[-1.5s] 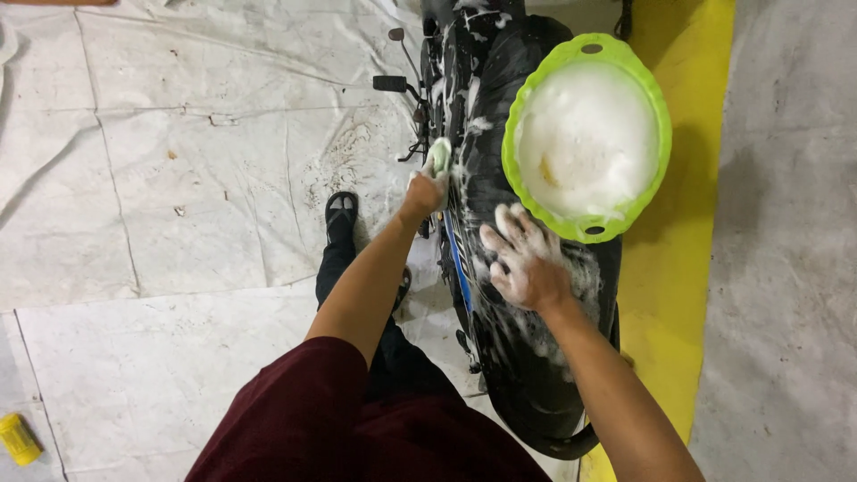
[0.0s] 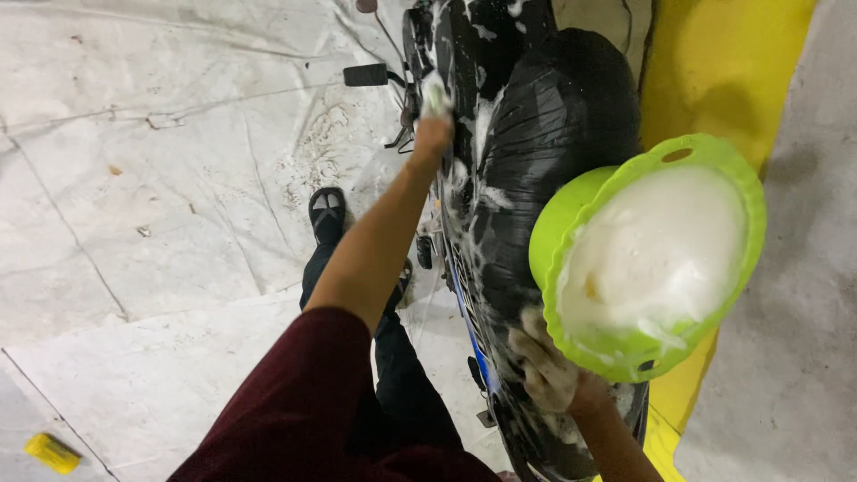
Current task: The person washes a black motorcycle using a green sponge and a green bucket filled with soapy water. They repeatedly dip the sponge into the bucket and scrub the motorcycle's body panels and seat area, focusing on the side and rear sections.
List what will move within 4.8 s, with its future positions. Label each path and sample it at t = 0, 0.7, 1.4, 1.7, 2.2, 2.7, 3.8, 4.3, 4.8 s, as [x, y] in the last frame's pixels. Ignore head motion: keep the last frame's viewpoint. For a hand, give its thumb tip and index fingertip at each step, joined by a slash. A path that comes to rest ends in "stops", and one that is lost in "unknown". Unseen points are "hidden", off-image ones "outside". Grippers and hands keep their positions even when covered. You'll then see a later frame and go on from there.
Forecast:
green sponge: [434, 95] [452, 191] [489, 353] [488, 361] [474, 307] [473, 278] [472, 271] [488, 351] [465, 333]
left hand: [446, 104]/[439, 102] [451, 222]/[451, 201] [489, 380]/[484, 355] [486, 389]/[484, 361] [488, 335]/[467, 298] [481, 291]/[477, 290] [472, 284]/[464, 252] [484, 362]/[468, 329] [453, 331]/[453, 309]
right hand: [531, 365]/[519, 332] [531, 364]/[527, 325] [542, 376]/[534, 346] [543, 376]/[532, 348] [542, 380]/[537, 348] [547, 378]/[539, 347] [546, 378]/[541, 348] [550, 372]/[544, 346] [553, 371]/[548, 346]

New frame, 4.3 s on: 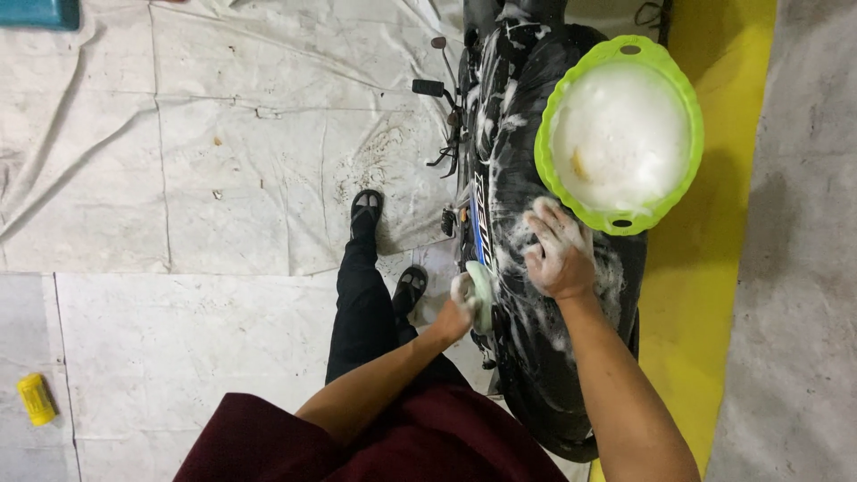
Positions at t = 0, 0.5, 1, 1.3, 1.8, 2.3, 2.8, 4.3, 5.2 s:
green sponge: [479, 295] [461, 265] [558, 188] [615, 201] [613, 189] [611, 180] [639, 170] [532, 116] [465, 271]
left hand: [474, 301]/[464, 275] [452, 254]/[454, 247] [567, 191]/[546, 157] [608, 188]/[602, 156] [562, 199]/[563, 185] [571, 184]/[576, 159] [619, 166]/[604, 135] [509, 113]/[506, 104] [470, 286]/[479, 290]
right hand: [532, 246]/[529, 217] [535, 248]/[532, 218] [586, 259]/[590, 246] [631, 199]/[671, 157] [578, 202]/[584, 194] [615, 202]/[634, 175] [645, 184]/[659, 158] [630, 252]/[638, 234] [586, 275]/[611, 253]

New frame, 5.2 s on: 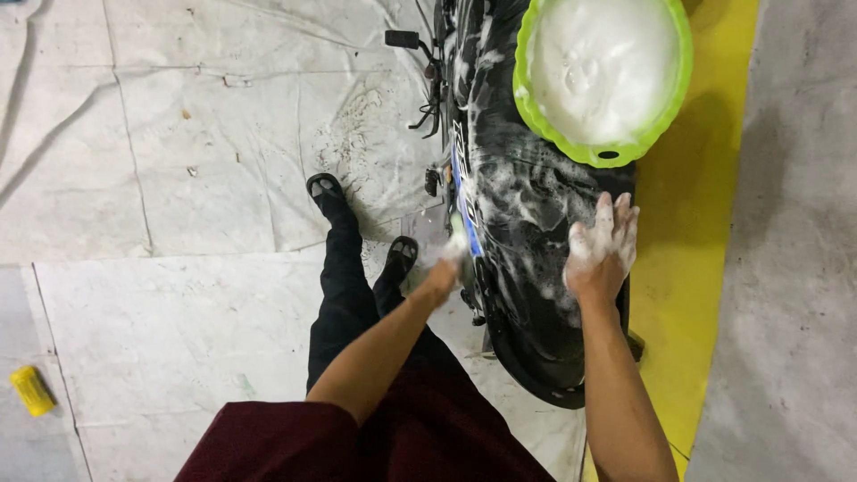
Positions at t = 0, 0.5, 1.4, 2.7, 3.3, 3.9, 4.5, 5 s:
green sponge: [457, 232] [448, 131] [459, 161] [444, 118] [439, 117] [485, 52] [444, 153] [451, 182]
left hand: [463, 246]/[472, 250] [452, 159]/[445, 141] [467, 195]/[459, 187] [448, 121]/[446, 128] [440, 126]/[445, 102] [473, 73]/[480, 51] [455, 171]/[450, 184] [455, 199]/[462, 201]
right hand: [580, 221]/[607, 196] [569, 219]/[601, 187] [570, 217]/[589, 186] [513, 178]/[510, 160] [525, 191]/[522, 168] [515, 184]/[512, 153] [516, 177]/[497, 146] [521, 172]/[505, 145]

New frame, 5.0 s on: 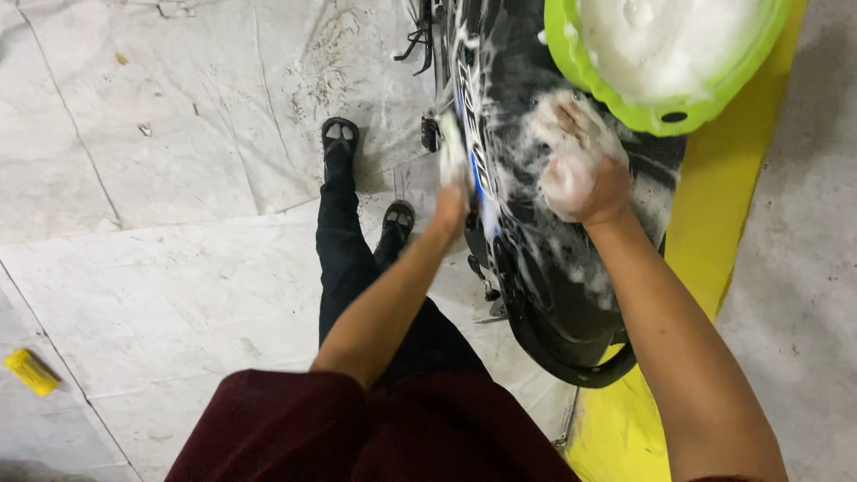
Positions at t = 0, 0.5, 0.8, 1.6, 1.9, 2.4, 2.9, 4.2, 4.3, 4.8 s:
green sponge: [451, 142] [467, 202] [465, 141] [473, 180] [478, 223] [506, 224] [524, 267] [461, 180] [452, 149] [437, 115]
left hand: [458, 164]/[465, 162] [472, 219]/[465, 196] [469, 173]/[465, 150] [470, 223]/[482, 199] [469, 268]/[480, 240] [526, 247]/[507, 235] [530, 301]/[519, 282] [458, 173]/[437, 152] [443, 142]/[425, 124] [410, 74]/[414, 77]
right hand: [555, 154]/[535, 120] [559, 145]/[544, 115] [557, 148]/[542, 120] [561, 145]/[543, 116] [561, 145]/[548, 114] [563, 146]/[548, 113] [556, 139]/[546, 111] [483, 221]/[487, 221] [481, 196]/[483, 195] [534, 183]/[553, 129]

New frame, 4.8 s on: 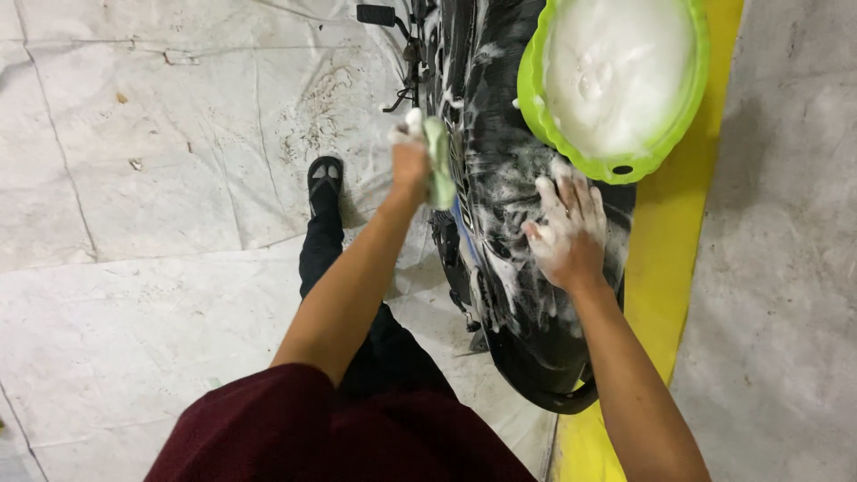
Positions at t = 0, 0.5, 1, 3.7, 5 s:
green sponge: [438, 162] [443, 241] [448, 140] [471, 65] [455, 198]
left hand: [416, 127]/[419, 129] [442, 231]/[445, 214] [450, 161]/[446, 138] [466, 81]/[465, 88] [467, 213]/[466, 192]
right hand: [526, 221]/[542, 177] [516, 204]/[528, 156] [529, 202]/[532, 158] [544, 391]/[545, 361] [532, 209]/[533, 168]

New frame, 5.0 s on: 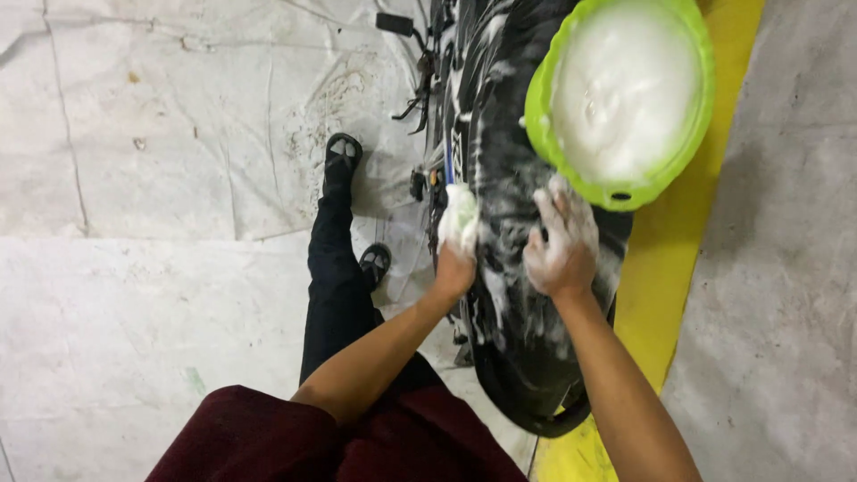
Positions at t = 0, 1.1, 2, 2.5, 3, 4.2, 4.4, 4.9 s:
green sponge: [461, 214] [454, 181] [457, 218] [450, 227] [455, 228] [443, 243] [441, 173] [443, 151]
left hand: [472, 229]/[471, 209] [460, 204]/[449, 206] [450, 203]/[433, 185] [459, 249]/[458, 241] [457, 211]/[453, 183] [450, 246]/[451, 221] [437, 178]/[443, 159] [444, 131]/[452, 124]
right hand: [537, 232]/[541, 192] [553, 229]/[551, 195] [553, 224]/[550, 193] [551, 226]/[548, 193] [551, 226]/[547, 193] [552, 221]/[548, 186] [551, 220]/[548, 184] [563, 217]/[557, 179]

